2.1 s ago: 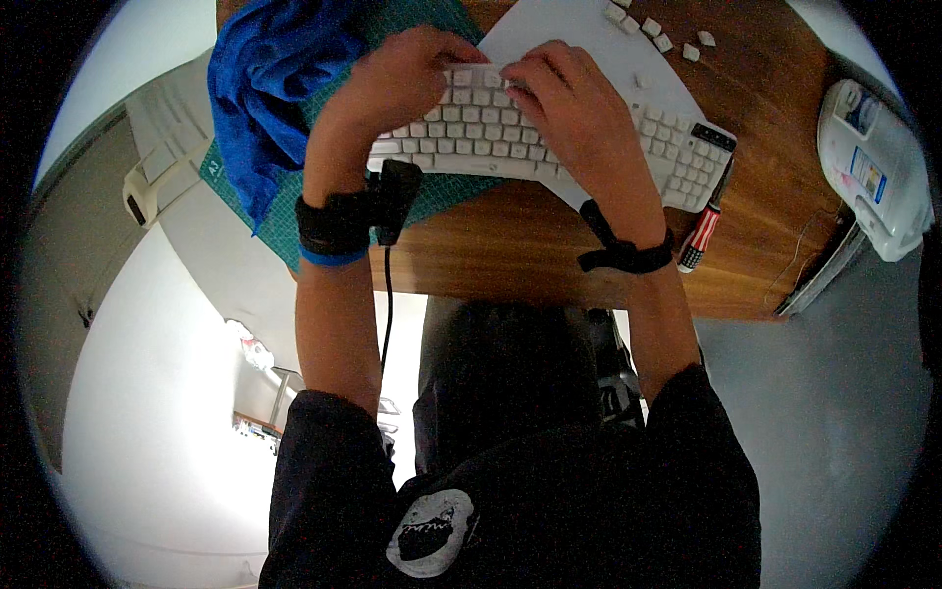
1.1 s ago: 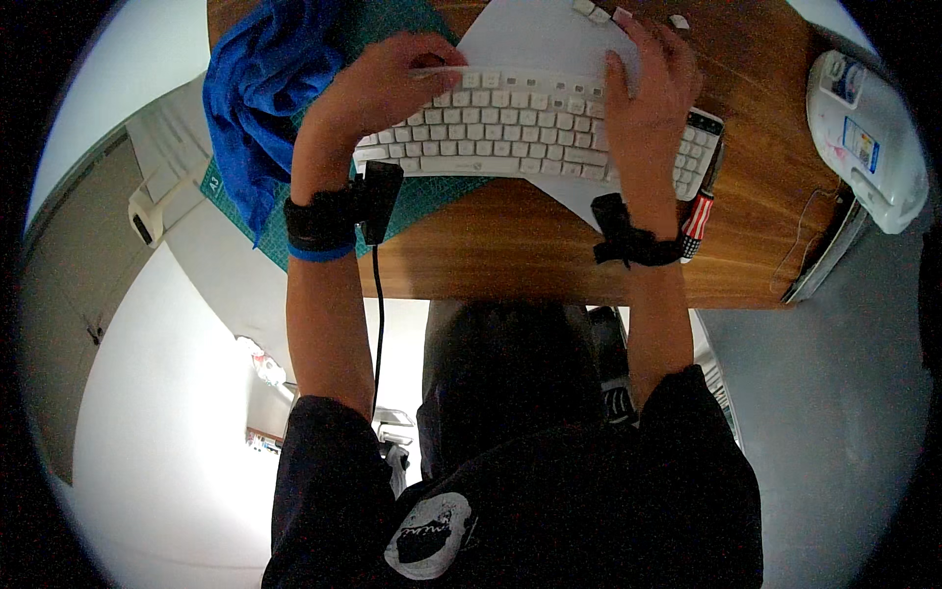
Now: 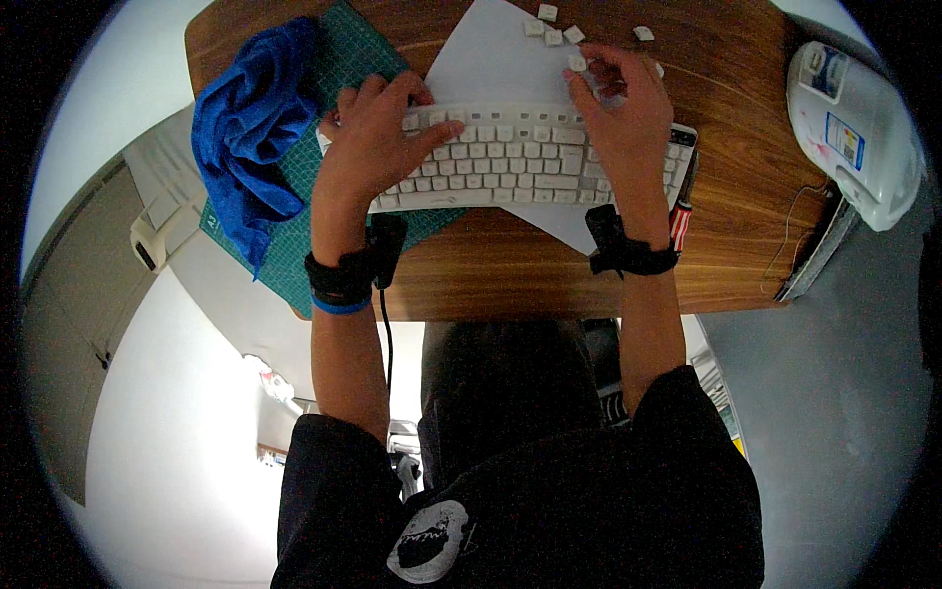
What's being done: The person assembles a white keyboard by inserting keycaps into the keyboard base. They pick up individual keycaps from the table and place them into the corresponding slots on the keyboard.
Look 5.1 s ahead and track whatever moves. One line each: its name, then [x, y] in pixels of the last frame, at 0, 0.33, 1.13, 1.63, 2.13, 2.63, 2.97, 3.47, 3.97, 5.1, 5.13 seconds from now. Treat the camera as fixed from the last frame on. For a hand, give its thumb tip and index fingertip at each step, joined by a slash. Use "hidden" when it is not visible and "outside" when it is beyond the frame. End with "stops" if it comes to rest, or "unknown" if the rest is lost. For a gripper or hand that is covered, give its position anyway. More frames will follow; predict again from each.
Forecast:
white keycap: [577, 62] [578, 81] stops
white keycap: [553, 37] [553, 37] [553, 37] [557, 52] [547, 20] [479, 119] [475, 117] [475, 110] [477, 111] stops
left hand: [452, 131]/[418, 101] [451, 132]/[417, 102] [453, 133]/[421, 102] [456, 142]/[423, 101] [457, 145]/[425, 103] [458, 138]/[425, 105] [460, 130]/[440, 106] [473, 122]/[438, 101] [459, 125]/[443, 103] [471, 120]/[446, 98] [470, 121]/[446, 99]
right hand: [569, 79]/[585, 54] [571, 82]/[582, 51] [554, 57]/[571, 27] [554, 67]/[558, 41] [552, 29]/[551, 3] [492, 135]/[483, 114] [490, 130]/[489, 118] [482, 127]/[488, 116] [483, 126]/[491, 114] [498, 114]/[495, 97] [503, 111]/[499, 91]

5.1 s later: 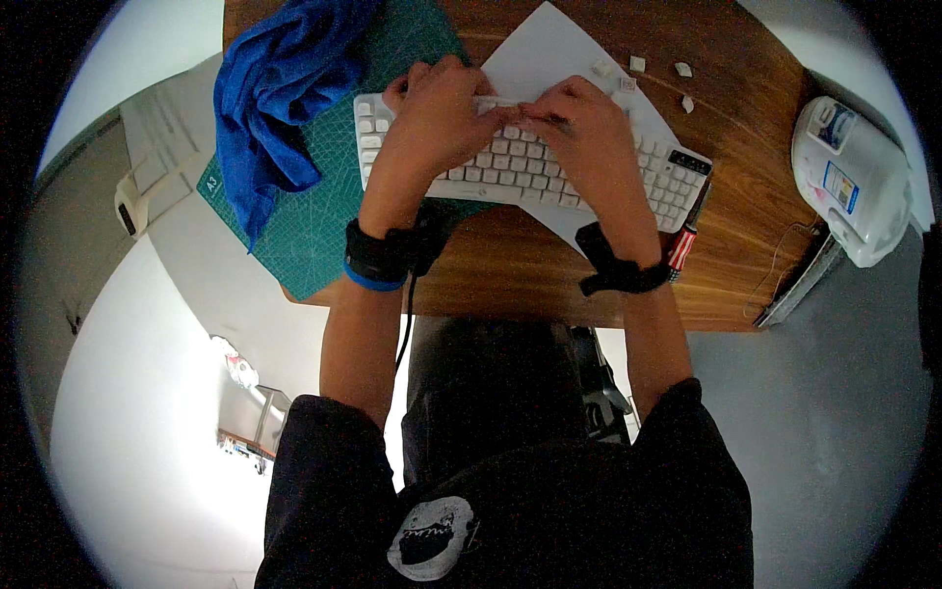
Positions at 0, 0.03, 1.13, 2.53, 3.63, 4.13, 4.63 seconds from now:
left hand: [509, 119]/[485, 93] [508, 119]/[485, 93] [521, 121]/[506, 95] [517, 125]/[498, 95] [510, 123]/[493, 99] stops
right hand: [539, 117]/[539, 100] [545, 115]/[545, 96] [542, 131]/[545, 118] [616, 99]/[628, 76] [680, 101]/[698, 91] [665, 107]/[681, 96] [652, 108]/[668, 89]

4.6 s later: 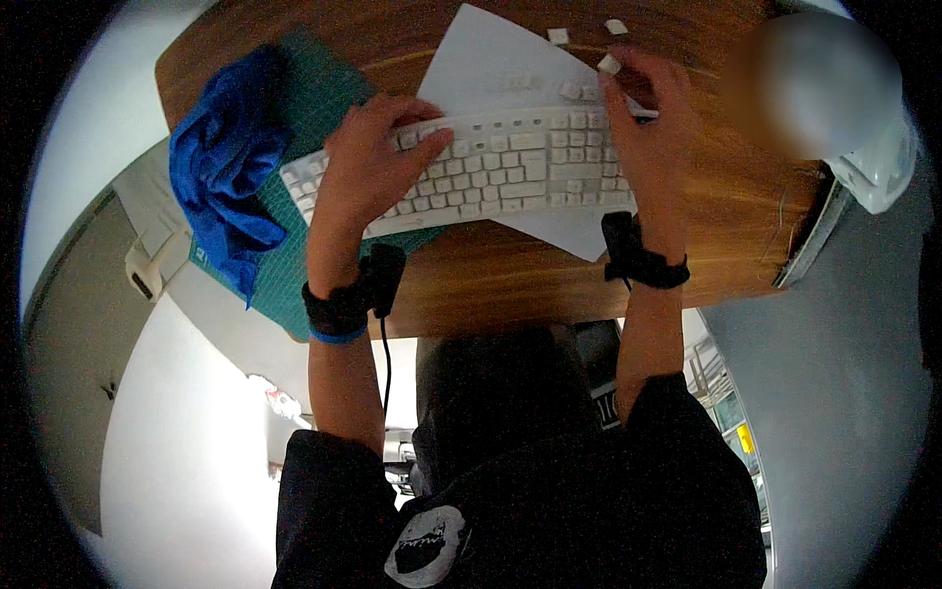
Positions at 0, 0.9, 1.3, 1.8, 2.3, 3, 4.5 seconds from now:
white keycap: [609, 65] [474, 126] [477, 125] [448, 131] [448, 131] hidden hidden
left hand: [440, 139]/[426, 115] [469, 139]/[431, 112] [472, 140]/[435, 111] [338, 161]/[327, 134] [359, 153]/[361, 131] [471, 137]/[470, 113] [473, 150]/[480, 107]
right hand: [595, 81]/[607, 54] [485, 136]/[488, 126] [487, 133]/[486, 117] [546, 113]/[543, 78] [577, 99]/[586, 65] [576, 95]/[593, 73] [590, 87]/[604, 74]

